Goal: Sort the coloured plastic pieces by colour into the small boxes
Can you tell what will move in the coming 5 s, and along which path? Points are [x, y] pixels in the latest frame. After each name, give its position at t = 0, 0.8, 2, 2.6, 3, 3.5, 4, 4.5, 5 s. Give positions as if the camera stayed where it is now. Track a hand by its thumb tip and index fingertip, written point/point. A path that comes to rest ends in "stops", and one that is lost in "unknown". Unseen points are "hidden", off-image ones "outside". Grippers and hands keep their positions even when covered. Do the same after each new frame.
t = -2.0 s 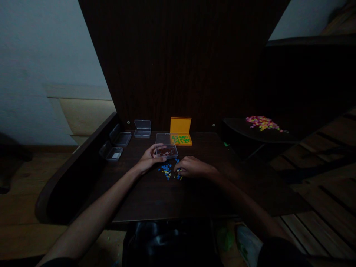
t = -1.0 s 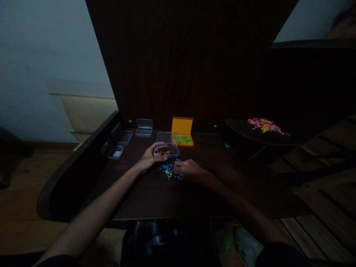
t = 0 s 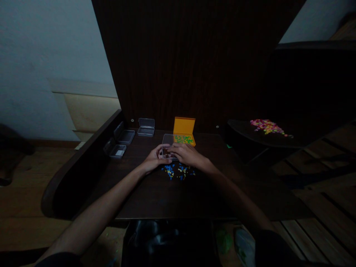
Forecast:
right hand: [174, 154]/[167, 153] [178, 152]/[171, 150] [175, 156]/[172, 156] [174, 153]/[169, 153] [176, 151]/[170, 150] [188, 161]/[188, 162] [191, 165]/[183, 167] [190, 166]/[187, 168] [188, 163]/[186, 166]

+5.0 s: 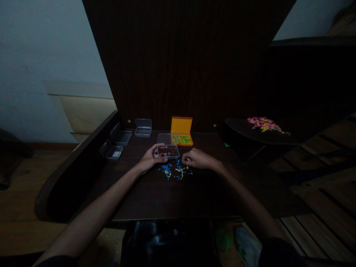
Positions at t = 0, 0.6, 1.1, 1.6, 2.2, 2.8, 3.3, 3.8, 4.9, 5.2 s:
right hand: [186, 162]/[184, 165] [169, 156]/[166, 158] [171, 153]/[167, 154] [171, 157]/[161, 159] [180, 166]/[178, 166] [180, 168]/[177, 169] [173, 154]/[170, 153] [172, 154]/[169, 153] [185, 167]/[182, 167] [185, 168]/[181, 169]

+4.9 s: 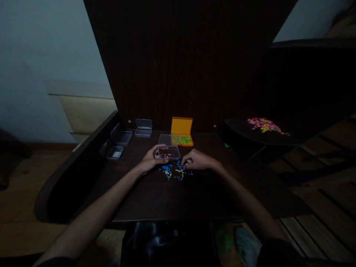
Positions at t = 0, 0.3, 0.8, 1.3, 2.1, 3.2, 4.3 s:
right hand: [185, 168]/[182, 168] [185, 169]/[181, 169] [184, 171]/[182, 171] [184, 171]/[182, 171] [183, 165]/[181, 166] [174, 151]/[167, 150] [185, 169]/[183, 171]

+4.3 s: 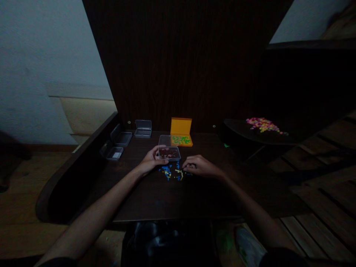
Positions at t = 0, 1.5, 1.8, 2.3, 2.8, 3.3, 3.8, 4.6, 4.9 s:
right hand: [184, 169]/[183, 171] [173, 155]/[169, 154] [174, 155]/[168, 153] [177, 157]/[172, 157] [181, 175]/[181, 175] [181, 174]/[179, 174] [179, 163]/[178, 163] [180, 155]/[175, 156] [181, 154]/[174, 154]

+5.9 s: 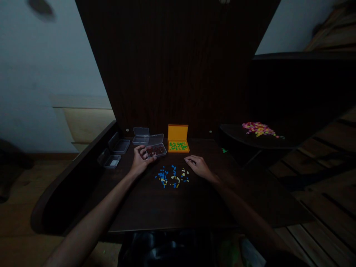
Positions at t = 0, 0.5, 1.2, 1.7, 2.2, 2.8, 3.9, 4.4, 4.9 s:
clear plastic box with reddish-brown pieces: [155, 148] [158, 145] [158, 142] [158, 138] stops
clear hinged plastic box: [141, 137] [141, 137] [141, 137] [141, 137] [141, 137] [140, 139] [177, 156] [177, 157] [167, 152]
left hand: [156, 158]/[143, 148] [158, 152]/[147, 146] [156, 151]/[153, 148] [154, 147]/[152, 145] [154, 144]/[150, 140] [141, 149]/[145, 147] [171, 170]/[183, 165] [174, 168]/[170, 145] [166, 161]/[159, 140]
right hand: [187, 160]/[184, 162] [186, 161]/[183, 162] [186, 162]/[183, 163] [186, 162]/[183, 164] [186, 162]/[183, 164] [186, 162]/[183, 164] [180, 168]/[183, 147] [182, 172]/[184, 145] [189, 173]/[187, 173]

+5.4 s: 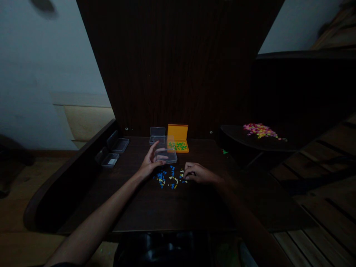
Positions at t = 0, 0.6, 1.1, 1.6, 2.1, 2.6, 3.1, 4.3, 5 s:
clear hinged plastic box: [166, 153] [166, 153] [166, 153] [166, 153] [167, 154] [169, 156] [166, 153] [160, 149] [165, 153]
small blue plastic piece: hidden hidden hidden hidden [182, 174] [174, 156] hidden [164, 151] hidden
right hand: [184, 179]/[183, 180] [182, 182]/[182, 184] [183, 185]/[182, 185] [184, 185]/[183, 185] [184, 177]/[184, 176] [175, 159]/[174, 159] [181, 151]/[177, 151] [175, 166]/[172, 167] [168, 155]/[164, 156]

